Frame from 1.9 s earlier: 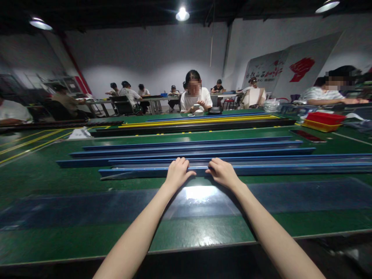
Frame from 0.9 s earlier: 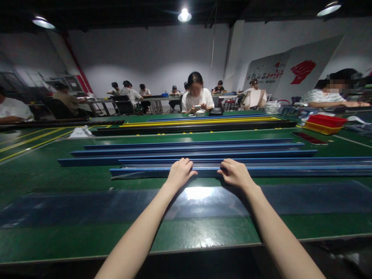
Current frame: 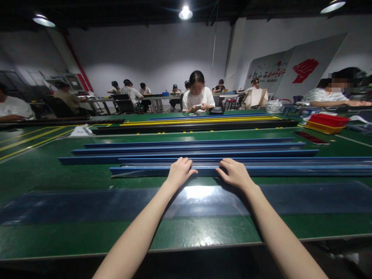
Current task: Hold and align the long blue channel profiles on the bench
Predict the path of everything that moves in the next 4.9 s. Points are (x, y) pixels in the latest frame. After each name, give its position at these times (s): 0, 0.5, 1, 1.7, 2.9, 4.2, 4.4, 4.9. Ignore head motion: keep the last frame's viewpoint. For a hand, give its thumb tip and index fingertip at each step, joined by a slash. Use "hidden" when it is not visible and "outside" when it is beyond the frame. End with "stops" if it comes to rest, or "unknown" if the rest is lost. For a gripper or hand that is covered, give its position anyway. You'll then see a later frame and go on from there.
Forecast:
long blue channel profile: (247, 167) (247, 168) (246, 168) (247, 167) (249, 168) (258, 167) (257, 167) (262, 168)
right hand: (217, 168)/(221, 170) (207, 171)/(208, 167) (207, 171)/(208, 168) (208, 170)/(209, 171) (209, 169)/(210, 171) (208, 171)/(211, 171) (209, 169)/(212, 172) (215, 168)/(219, 172)

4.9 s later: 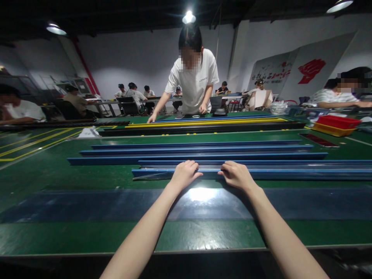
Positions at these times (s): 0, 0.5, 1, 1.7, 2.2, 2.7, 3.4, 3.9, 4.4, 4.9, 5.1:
left hand: (202, 174)/(196, 171) (202, 174)/(194, 172) (201, 173)/(193, 173) (202, 173)/(195, 173) (202, 173)/(194, 173) (202, 174)/(195, 173) (199, 176)/(194, 172) (188, 174)/(184, 172) (179, 173)/(177, 172) (176, 174)/(174, 171) (177, 174)/(173, 172)
right hand: (220, 171)/(224, 174) (221, 171)/(225, 174) (220, 172)/(223, 174) (215, 173)/(217, 172) (215, 173)/(217, 172) (216, 173)/(218, 172) (216, 172)/(218, 173) (211, 172)/(212, 172) (195, 173)/(200, 173) (192, 173)/(197, 173) (192, 173)/(197, 173)

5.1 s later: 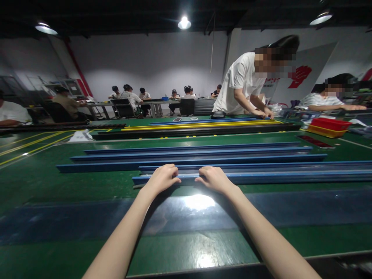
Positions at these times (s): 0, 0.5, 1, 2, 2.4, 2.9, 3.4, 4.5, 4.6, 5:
long blue channel profile: (276, 173) (274, 173) (268, 174) (266, 173) (267, 173) (267, 173) (269, 174) (282, 173) stops
left hand: (180, 180)/(176, 178) (180, 180)/(176, 178) (173, 181)/(169, 179) (172, 181)/(163, 178) (172, 181)/(160, 178) (172, 181)/(167, 179) (167, 182)/(164, 177) (202, 171)/(203, 168) (210, 171)/(210, 167) (222, 169)/(215, 168)
right hand: (196, 179)/(201, 179) (196, 179)/(202, 180) (196, 179)/(201, 179) (196, 179)/(201, 179) (196, 179)/(201, 179) (196, 178)/(201, 179) (196, 181)/(199, 180) (220, 179)/(220, 181) (227, 179)/(227, 181) (234, 178)/(229, 178)

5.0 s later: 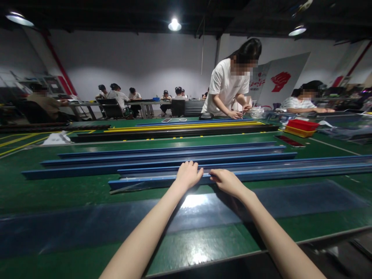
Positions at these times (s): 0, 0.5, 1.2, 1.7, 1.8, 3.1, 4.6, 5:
long blue channel profile: (253, 170) (239, 172) (213, 175) (208, 175) (205, 174) (186, 175) (154, 177) (152, 175)
left hand: (202, 169)/(196, 169) (191, 169)/(187, 170) (183, 167)/(182, 170) (173, 166)/(172, 171) (167, 167)/(167, 171) (171, 167)/(170, 171) (157, 169)/(159, 169) (156, 167)/(158, 168)
right hand: (212, 178)/(209, 177) (215, 176)/(215, 164) (184, 178)/(189, 167) (207, 177)/(206, 165) (213, 176)/(212, 164) (200, 176)/(201, 165) (208, 175)/(208, 165) (205, 173)/(205, 163)

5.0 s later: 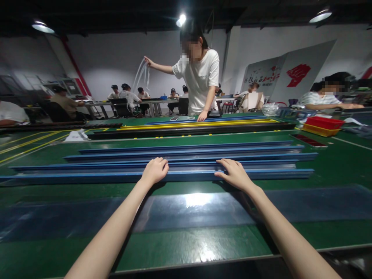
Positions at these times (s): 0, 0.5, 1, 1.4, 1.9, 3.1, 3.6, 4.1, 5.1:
long blue channel profile: (163, 172) (165, 167) (167, 161) (170, 154) (172, 149) (156, 161) stops
long blue channel profile: (187, 149) (187, 149) (187, 149) (187, 149) (187, 149) (187, 149) (193, 137) (197, 129) (188, 164)
left hand: (167, 164)/(168, 165) (165, 162)/(166, 160) (165, 161)/(165, 160) (161, 157)/(162, 156) (159, 152)/(158, 153) (182, 143)/(182, 141) (189, 150)/(189, 141) (187, 146)/(187, 137) (183, 182)/(182, 165)
right hand: (216, 172)/(216, 162) (215, 170)/(216, 161) (214, 160)/(216, 159) (208, 156)/(213, 157) (203, 152)/(209, 153) (211, 141)/(211, 141) (209, 148)/(210, 141) (207, 142)/(209, 134) (216, 174)/(218, 160)

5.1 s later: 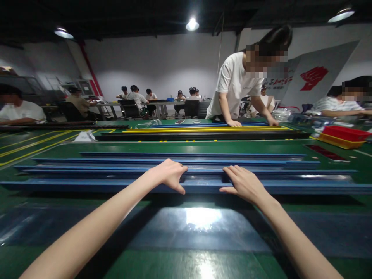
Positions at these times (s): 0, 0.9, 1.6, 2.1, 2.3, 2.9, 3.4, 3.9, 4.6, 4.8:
long blue channel profile: (189, 181) (169, 186) (164, 181) (166, 179) (167, 179) (168, 181) (170, 183) (155, 185) (130, 183) (126, 184)
left hand: (184, 195)/(183, 175) (192, 180)/(185, 177) (184, 175)/(183, 173) (182, 173)/(181, 172) (182, 174)/(181, 172) (182, 176)/(180, 173) (197, 178)/(197, 174) (205, 178)/(201, 180) (186, 173)/(182, 177) (198, 175)/(195, 176)
right hand: (219, 189)/(222, 172) (210, 192)/(215, 175) (207, 187)/(213, 173) (204, 186)/(211, 173) (205, 187)/(210, 172) (241, 174)/(242, 179) (243, 175)/(241, 179) (215, 177)/(216, 182) (226, 174)/(229, 181) (220, 175)/(222, 181)

